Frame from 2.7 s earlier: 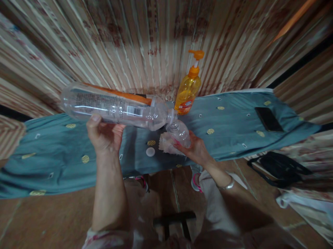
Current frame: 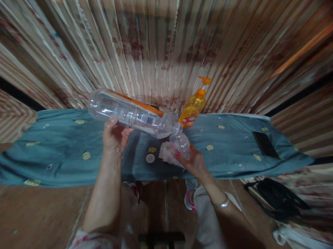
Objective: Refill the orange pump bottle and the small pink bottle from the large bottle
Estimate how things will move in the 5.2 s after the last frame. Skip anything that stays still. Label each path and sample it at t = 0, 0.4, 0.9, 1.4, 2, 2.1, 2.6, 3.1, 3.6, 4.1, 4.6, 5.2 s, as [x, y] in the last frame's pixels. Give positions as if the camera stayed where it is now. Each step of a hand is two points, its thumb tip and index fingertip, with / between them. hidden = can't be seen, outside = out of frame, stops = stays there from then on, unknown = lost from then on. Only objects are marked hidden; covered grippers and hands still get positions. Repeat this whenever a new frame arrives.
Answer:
left hand: [119, 116]/[117, 108] [118, 116]/[116, 107] [118, 117]/[117, 110] [117, 116]/[118, 111] [118, 116]/[118, 111] [119, 116]/[119, 110] [118, 116]/[118, 110] [118, 116]/[118, 108] [118, 116]/[120, 110] [118, 116]/[119, 111] [118, 116]/[120, 113] [118, 117]/[118, 115]

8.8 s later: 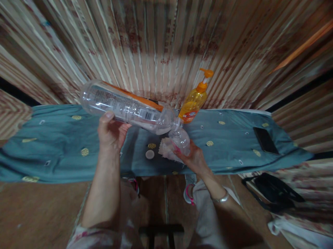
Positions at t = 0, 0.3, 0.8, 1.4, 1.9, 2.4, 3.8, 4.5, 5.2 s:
left hand: [113, 111]/[113, 107] [114, 112]/[111, 103] [114, 111]/[114, 98] [114, 112]/[112, 98] [115, 112]/[113, 97] [115, 112]/[113, 96] [115, 111]/[112, 93] stops

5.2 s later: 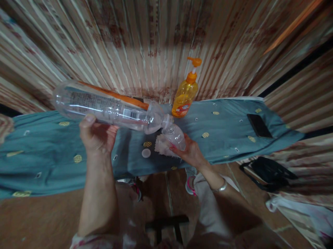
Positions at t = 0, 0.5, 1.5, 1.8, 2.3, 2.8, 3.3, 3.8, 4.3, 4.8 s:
left hand: [97, 114]/[91, 92] [96, 114]/[92, 96] [96, 115]/[92, 97] [96, 115]/[92, 95] [96, 115]/[93, 97] [96, 115]/[92, 94] [96, 114]/[92, 94] [96, 115]/[96, 98] [97, 115]/[93, 94] [96, 115]/[92, 93]

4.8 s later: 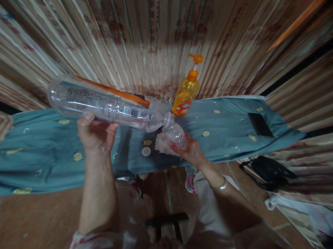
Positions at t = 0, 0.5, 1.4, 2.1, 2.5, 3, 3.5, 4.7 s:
left hand: [95, 112]/[91, 90] [95, 113]/[89, 87] [94, 112]/[88, 88] [93, 113]/[85, 87] stops

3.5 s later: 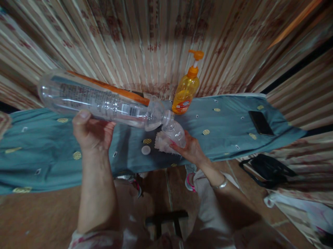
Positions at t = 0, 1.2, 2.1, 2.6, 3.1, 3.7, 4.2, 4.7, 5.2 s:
left hand: [91, 110]/[80, 81] [91, 110]/[80, 83] [90, 111]/[81, 83] [87, 111]/[79, 83] [87, 111]/[79, 86] [87, 112]/[80, 85] [88, 111]/[80, 87] [86, 111]/[84, 89] [89, 109]/[84, 92]

